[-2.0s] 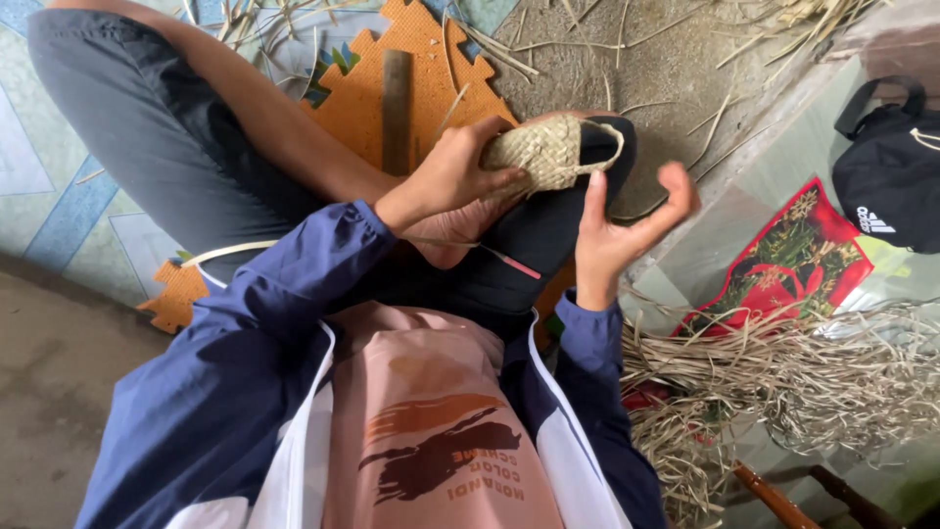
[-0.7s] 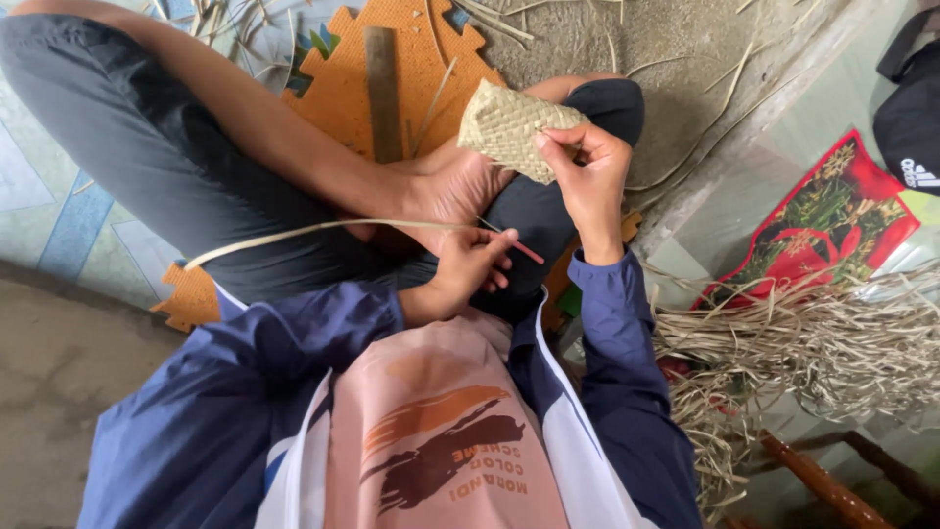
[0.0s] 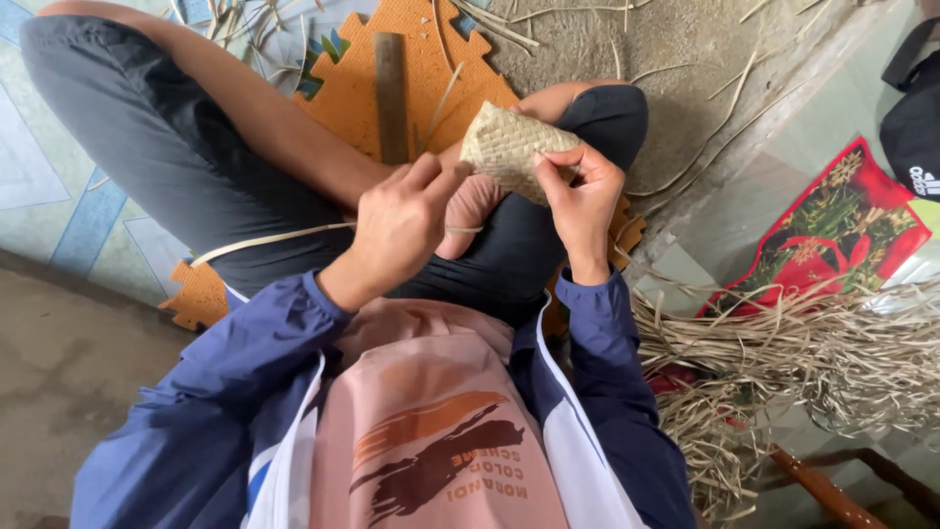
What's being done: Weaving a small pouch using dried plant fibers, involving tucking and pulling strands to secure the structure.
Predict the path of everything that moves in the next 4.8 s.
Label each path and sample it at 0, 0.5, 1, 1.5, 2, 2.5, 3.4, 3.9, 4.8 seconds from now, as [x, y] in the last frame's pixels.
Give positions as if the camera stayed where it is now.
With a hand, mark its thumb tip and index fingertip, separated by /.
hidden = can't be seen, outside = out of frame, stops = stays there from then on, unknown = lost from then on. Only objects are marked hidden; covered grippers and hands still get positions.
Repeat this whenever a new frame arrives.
small woven straw pouch with loop handle: [514, 148] [512, 152] [501, 147] [483, 170] [484, 177] [486, 178] [499, 177] [493, 138] [492, 132]
left hand: [451, 183]/[471, 168] [467, 172]/[490, 155] [475, 174]/[503, 156] [464, 168]/[483, 167] [451, 176]/[482, 172] [457, 190]/[489, 175] [473, 178]/[487, 174] [473, 182]/[493, 165] [467, 154]/[473, 145]
right hand: [539, 165]/[542, 161] [534, 167]/[537, 164] [524, 164]/[530, 162] [512, 183]/[505, 168] [504, 179]/[503, 175] [507, 179]/[510, 178] [531, 188]/[551, 176] [529, 181]/[544, 157] [501, 156]/[508, 147]

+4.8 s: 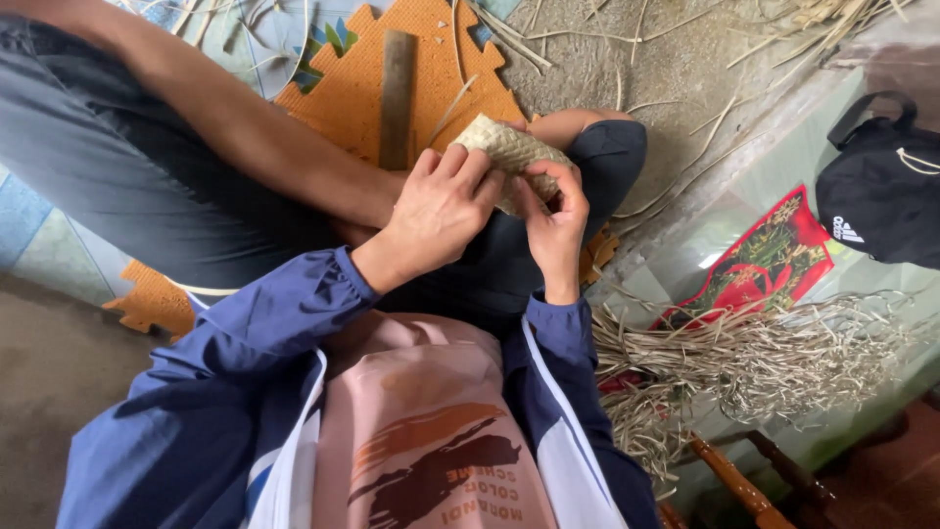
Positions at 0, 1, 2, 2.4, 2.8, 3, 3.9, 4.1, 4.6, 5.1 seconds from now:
small woven straw pouch with loop handle: [511, 159] [504, 169] [505, 176] stops
pink-handled metal weaving tool: hidden [398, 190] [401, 175] [402, 174] [406, 172] [406, 169] [401, 166] [404, 165] [402, 162] [392, 161]
left hand: [487, 183]/[495, 175] [487, 174]/[483, 182] [485, 177]/[485, 176] [479, 182]/[484, 176] [480, 181]/[485, 172] [476, 183]/[481, 174] [478, 180]/[485, 164] [479, 179]/[484, 167] [472, 187]/[487, 165] [468, 182]/[478, 167]
right hand: [512, 180]/[522, 172] [521, 178]/[521, 174] [530, 178]/[522, 169] [525, 176]/[518, 173] [522, 179]/[521, 183] [521, 179]/[514, 177] [524, 184]/[521, 174] [526, 185]/[523, 175] [525, 183]/[520, 174] [512, 181]/[536, 153]

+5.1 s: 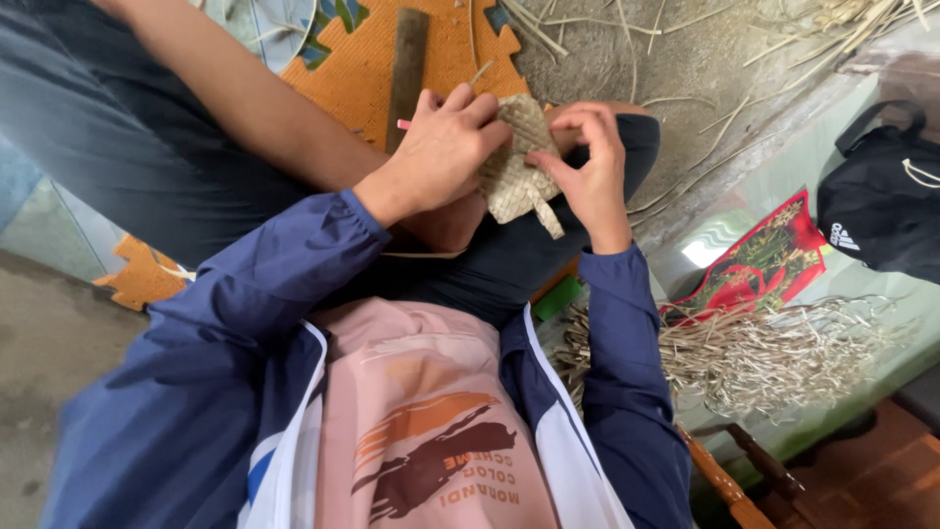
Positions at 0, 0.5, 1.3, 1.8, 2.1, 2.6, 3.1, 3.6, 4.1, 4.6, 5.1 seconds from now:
small woven straw pouch with loop handle: [519, 159] [512, 197] [572, 181] [574, 144] [584, 150] [588, 149] [576, 152] [595, 145] [586, 160] [575, 140] [591, 127]
pink-handled metal weaving tool: [405, 125] [499, 135] [524, 176] [542, 206] [553, 184] [557, 147] [562, 99] [558, 170] [569, 132] [563, 132] [554, 90]
left hand: [482, 155]/[495, 139] [520, 186]/[516, 149] [550, 200]/[550, 153] [551, 157]/[560, 152] [554, 157]/[550, 149] [559, 151]/[545, 132] [560, 153]/[564, 133] [575, 149]/[559, 136] [548, 150]/[551, 147] [541, 139]/[532, 124] [541, 133]/[517, 122]
right hand: [529, 158]/[556, 130] [514, 180]/[530, 151] [556, 183]/[568, 165] [553, 163]/[557, 149] [559, 153]/[559, 144] [562, 162]/[574, 161] [587, 145]/[594, 148] [567, 143]/[576, 148] [559, 163]/[585, 201] [553, 152]/[573, 147] [551, 144]/[577, 144]

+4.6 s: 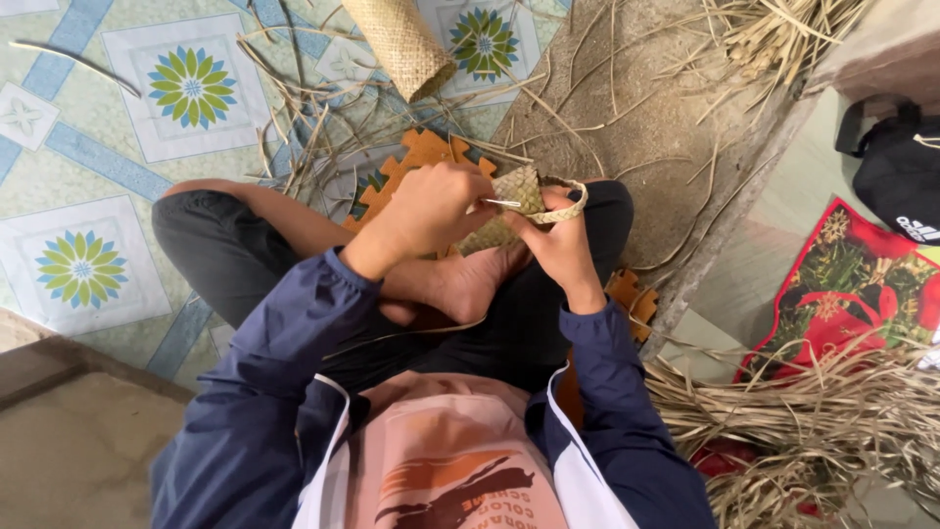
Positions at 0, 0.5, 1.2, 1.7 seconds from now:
small woven straw pouch with loop handle: [513, 204] [523, 193] [513, 209] [493, 228]
pink-handled metal weaving tool: [501, 203] [486, 182] [474, 176] [490, 233]
left hand: [486, 212]/[479, 207] [489, 210]/[475, 211] [500, 214]/[496, 200] [476, 223]/[490, 228]
right hand: [500, 218]/[516, 210] [499, 214]/[517, 207] [497, 218]/[506, 204] [489, 229]/[496, 203]

